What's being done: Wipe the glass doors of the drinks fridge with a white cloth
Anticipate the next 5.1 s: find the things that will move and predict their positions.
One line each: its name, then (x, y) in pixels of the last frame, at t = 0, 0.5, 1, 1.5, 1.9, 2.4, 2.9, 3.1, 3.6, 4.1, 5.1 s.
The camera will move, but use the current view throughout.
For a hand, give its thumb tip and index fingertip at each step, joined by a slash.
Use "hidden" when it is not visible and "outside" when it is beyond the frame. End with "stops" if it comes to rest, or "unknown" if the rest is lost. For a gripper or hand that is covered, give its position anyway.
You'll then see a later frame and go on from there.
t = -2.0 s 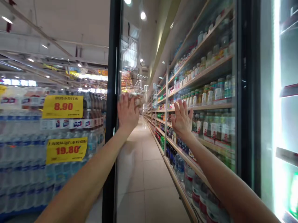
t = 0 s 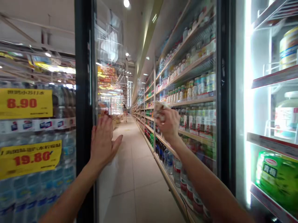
white cloth: (161, 111) (186, 113) (193, 115) (193, 123) (157, 137) (177, 150) (156, 168) (182, 152) (168, 157) (188, 170) (180, 169)
left hand: (121, 135)/(110, 118) (127, 132)/(120, 117) (129, 138)/(123, 122) (131, 141)/(126, 126) (135, 146)/(130, 132) (149, 167)/(148, 152) (137, 177)/(136, 163) (122, 182)/(116, 167) (116, 193)/(111, 178) (131, 203)/(128, 187) (115, 215)/(113, 197)
right hand: (161, 117)/(163, 113) (182, 119)/(183, 109) (187, 124)/(188, 114) (183, 132)/(185, 121) (161, 147)/(159, 136) (175, 162)/(175, 151) (159, 177)/(156, 167) (170, 164)/(173, 153) (158, 172)/(159, 161) (178, 183)/(182, 170) (170, 182)/(173, 170)

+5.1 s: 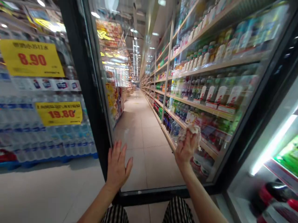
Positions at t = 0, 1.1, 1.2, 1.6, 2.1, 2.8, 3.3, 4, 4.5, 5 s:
white cloth: (192, 133) (133, 130) (151, 102) (181, 92) (216, 102) (226, 103) (238, 87) (229, 65) (194, 62) (178, 60)
left hand: (129, 158)/(126, 145) (122, 139)/(113, 123) (125, 136)/(115, 120) (136, 123)/(129, 107) (142, 117)/(135, 102) (147, 108)/(138, 89) (147, 103)/(138, 82) (139, 88)/(126, 66) (135, 89)/(121, 66) (136, 89)/(126, 65)
right hand: (179, 143)/(185, 133) (140, 133)/(133, 126) (147, 124)/(142, 114) (169, 113)/(168, 100) (201, 114)/(208, 101) (214, 113)/(217, 101) (222, 98)/(227, 86) (220, 78)/(227, 64) (188, 79)/(191, 64) (177, 78)/(178, 62)

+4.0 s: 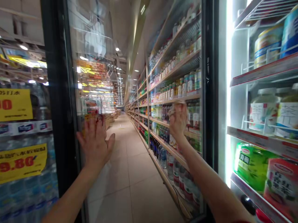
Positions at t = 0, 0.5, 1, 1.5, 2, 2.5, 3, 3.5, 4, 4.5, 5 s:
white cloth: (177, 110) (154, 110) (142, 110) (107, 121) (165, 91) (193, 94) (200, 96) (199, 119) (198, 127) (197, 131) (187, 133)
left hand: (113, 134)/(101, 121) (109, 136)/(97, 121) (110, 137)/(100, 121) (83, 137)/(64, 119) (87, 127)/(73, 109) (105, 117)/(95, 100) (113, 116)/(102, 102) (134, 135)/(129, 120) (141, 153)/(140, 139) (146, 157)/(145, 143) (149, 160)/(147, 146)
right hand: (174, 118)/(176, 108) (152, 121)/(152, 111) (144, 122)/(143, 111) (114, 131)/(109, 120) (152, 100)/(153, 89) (183, 99)/(186, 91) (192, 101)/(195, 93) (189, 124)/(192, 115) (186, 134)/(189, 124) (187, 138)/(191, 129) (181, 143)/(183, 133)

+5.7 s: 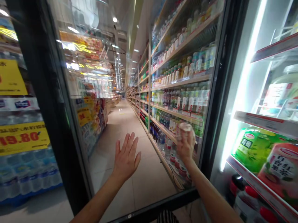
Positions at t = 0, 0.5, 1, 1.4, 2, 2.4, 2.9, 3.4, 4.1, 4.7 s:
white cloth: (185, 131) (197, 136) (190, 141) (193, 144) (157, 162) (141, 147) (130, 165) (149, 168) (191, 154) (160, 160)
left hand: (141, 151)/(139, 138) (143, 160)/(143, 146) (142, 168)/(143, 154) (140, 170)/(141, 156) (131, 185)/(133, 170) (111, 177)/(110, 163) (102, 189)/(101, 172) (128, 186)/(130, 171) (153, 189)/(155, 174) (144, 183)/(145, 169)
right hand: (178, 141)/(178, 132) (185, 144)/(189, 134) (182, 151)/(186, 141) (182, 153)/(185, 144) (161, 170)/(157, 164) (144, 160)/(139, 154) (135, 169)/(129, 166) (153, 172)/(149, 168) (185, 162)/(189, 153) (162, 167)/(159, 160)

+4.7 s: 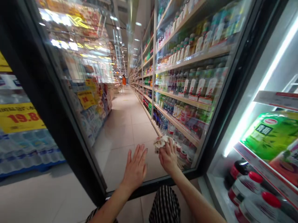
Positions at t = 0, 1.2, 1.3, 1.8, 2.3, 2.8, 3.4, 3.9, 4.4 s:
white cloth: (162, 144) (99, 167) (93, 147) (121, 121) (148, 132) (152, 143) (175, 116) (206, 120) (203, 111)
left hand: (145, 163)/(147, 150) (75, 175)/(62, 161) (73, 174)/(58, 161) (86, 162)/(72, 148) (117, 151)/(114, 136) (137, 144)/(137, 130) (148, 139)/(150, 126) (153, 138)/(155, 125) (156, 133)/(158, 119)
right hand: (165, 150)/(162, 143) (103, 166)/(94, 162) (101, 158)/(91, 153) (122, 143)/(116, 137) (150, 142)/(146, 137) (157, 145)/(154, 140) (170, 133)/(168, 125) (194, 128)/(201, 118) (194, 121)/(200, 110)

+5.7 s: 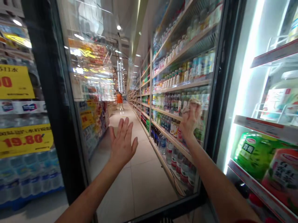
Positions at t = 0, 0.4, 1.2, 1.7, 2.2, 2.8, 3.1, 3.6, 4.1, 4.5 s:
white cloth: (193, 106) (180, 102) (119, 77) (86, 93) (128, 106) (204, 88) (166, 93) (156, 84) (163, 72) (153, 78)
left hand: (136, 137)/(133, 122) (118, 137)/(112, 120) (72, 131)/(51, 109) unknown
right hand: (184, 117)/(187, 107) (170, 116)/(173, 105) (113, 102)/(109, 88) (98, 107)/(87, 94) (140, 110)/(133, 101) (194, 95)/(199, 85) (172, 101)/(171, 90) (159, 94)/(156, 83) (158, 86)/(157, 75) (157, 92)/(154, 81)

